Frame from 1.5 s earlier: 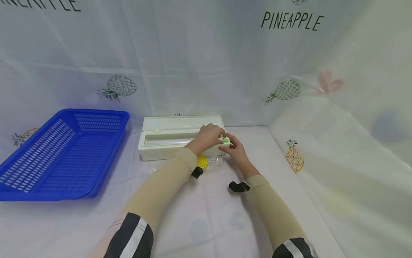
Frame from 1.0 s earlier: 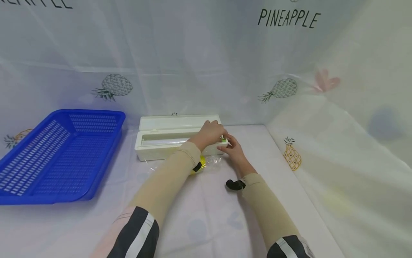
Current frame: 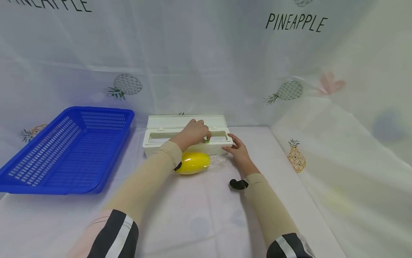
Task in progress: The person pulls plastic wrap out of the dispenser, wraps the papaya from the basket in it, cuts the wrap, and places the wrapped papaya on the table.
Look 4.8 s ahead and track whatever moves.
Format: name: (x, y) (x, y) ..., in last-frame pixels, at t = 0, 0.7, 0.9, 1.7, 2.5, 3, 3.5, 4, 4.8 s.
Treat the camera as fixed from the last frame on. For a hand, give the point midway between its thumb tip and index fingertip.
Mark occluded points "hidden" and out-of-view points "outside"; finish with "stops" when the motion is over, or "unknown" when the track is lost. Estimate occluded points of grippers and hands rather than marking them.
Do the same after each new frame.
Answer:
sheet of clear plastic wrap: (198, 158) (198, 158) (198, 158) (198, 158) (198, 158) (191, 164) (191, 164) (185, 166) (182, 163)
green sliding cutter tab: (207, 140) (179, 141) (169, 142) (152, 144) (149, 143) stops
left hand: (207, 144) (179, 146) (169, 146) (148, 144) (168, 146) (184, 152) (184, 151) (188, 148) (187, 152)
right hand: (227, 140) (227, 141) (227, 141) (227, 141) (227, 141) (227, 141) (227, 140) (212, 136) (195, 157)

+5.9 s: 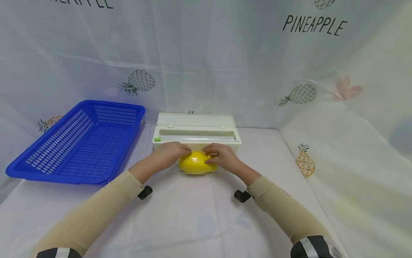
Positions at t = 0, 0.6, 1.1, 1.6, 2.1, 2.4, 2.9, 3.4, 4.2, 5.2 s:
yellow papaya: (197, 163) (195, 164) (194, 164) (194, 165) (195, 167) (195, 169) (197, 172) (198, 171) stops
sheet of clear plastic wrap: (197, 161) (196, 162) (195, 163) (195, 164) (195, 166) (195, 169) (195, 178) (197, 180) (200, 182) (202, 182)
left hand: (185, 156) (186, 158) (183, 167) (191, 157) (193, 161) (194, 164) (200, 167) (201, 165) stops
right hand: (204, 158) (203, 161) (204, 163) (203, 163) (200, 168) (203, 178) (207, 180) (211, 179) (210, 201) (212, 195)

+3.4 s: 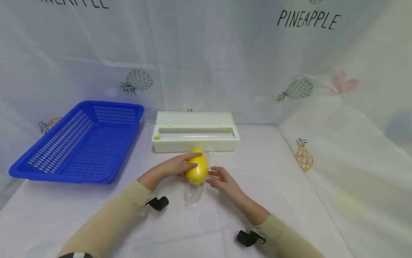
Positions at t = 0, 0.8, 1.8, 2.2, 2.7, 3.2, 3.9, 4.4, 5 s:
sheet of clear plastic wrap: (196, 176) (200, 178) (201, 179) (200, 178) (201, 178) (203, 179) (201, 181) (208, 188) (214, 187)
left hand: (200, 162) (196, 159) (199, 161) (198, 160) (198, 158) (198, 159) (195, 158) (206, 196) (213, 198)
right hand: (210, 176) (210, 196) (211, 191) (214, 195) (211, 200) (218, 203) (214, 188) (214, 188) (220, 190)

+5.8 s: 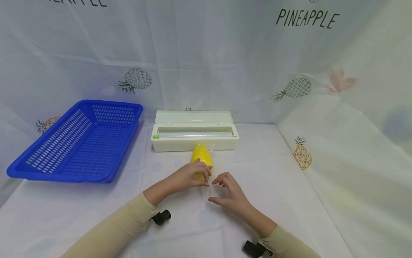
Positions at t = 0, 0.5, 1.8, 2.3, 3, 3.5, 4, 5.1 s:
yellow papaya: (202, 159) (202, 160) (202, 162) (201, 163) (203, 164) (204, 164) (202, 164) (208, 167)
sheet of clear plastic wrap: (207, 177) (206, 172) (206, 168) (203, 167) (203, 168) (204, 168) (201, 168) (209, 169)
left hand: (208, 188) (203, 179) (206, 179) (201, 166) (201, 164) (202, 159) (199, 159) (198, 154)
right hand: (213, 194) (217, 187) (214, 174) (211, 166) (209, 163) (213, 160) (211, 161) (205, 157)

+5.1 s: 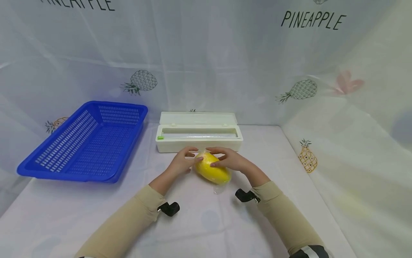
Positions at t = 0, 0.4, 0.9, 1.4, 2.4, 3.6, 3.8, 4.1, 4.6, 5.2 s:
yellow papaya: (212, 168) (203, 168) (195, 168) (195, 163) stops
sheet of clear plastic wrap: (213, 171) (204, 173) (195, 173) (194, 173) (199, 178) stops
left hand: (201, 155) (201, 156) (195, 154) (196, 153) (194, 151) (193, 150) (193, 150) (193, 150) (193, 150) (189, 148)
right hand: (209, 158) (205, 156) (204, 161) (190, 186) (202, 195) (211, 191) (213, 190) (208, 190) (209, 192) (201, 185)

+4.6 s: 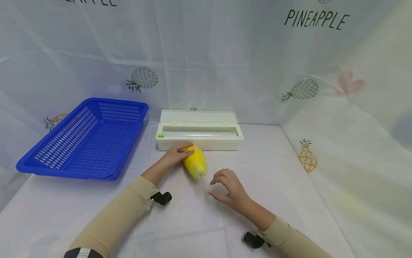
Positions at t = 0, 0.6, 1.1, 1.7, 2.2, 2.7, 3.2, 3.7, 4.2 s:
sheet of clear plastic wrap: (200, 174) (198, 176) (200, 176) (201, 174) (199, 169) (199, 169) (198, 171) (201, 162) (201, 162)
left hand: (193, 149) (190, 147) (196, 187) (196, 186) (192, 177) (196, 171) (196, 174) (197, 162) (197, 161)
right hand: (210, 191) (201, 184) (201, 185) (205, 187) (209, 174) (206, 171) (204, 174) (206, 161) (206, 160)

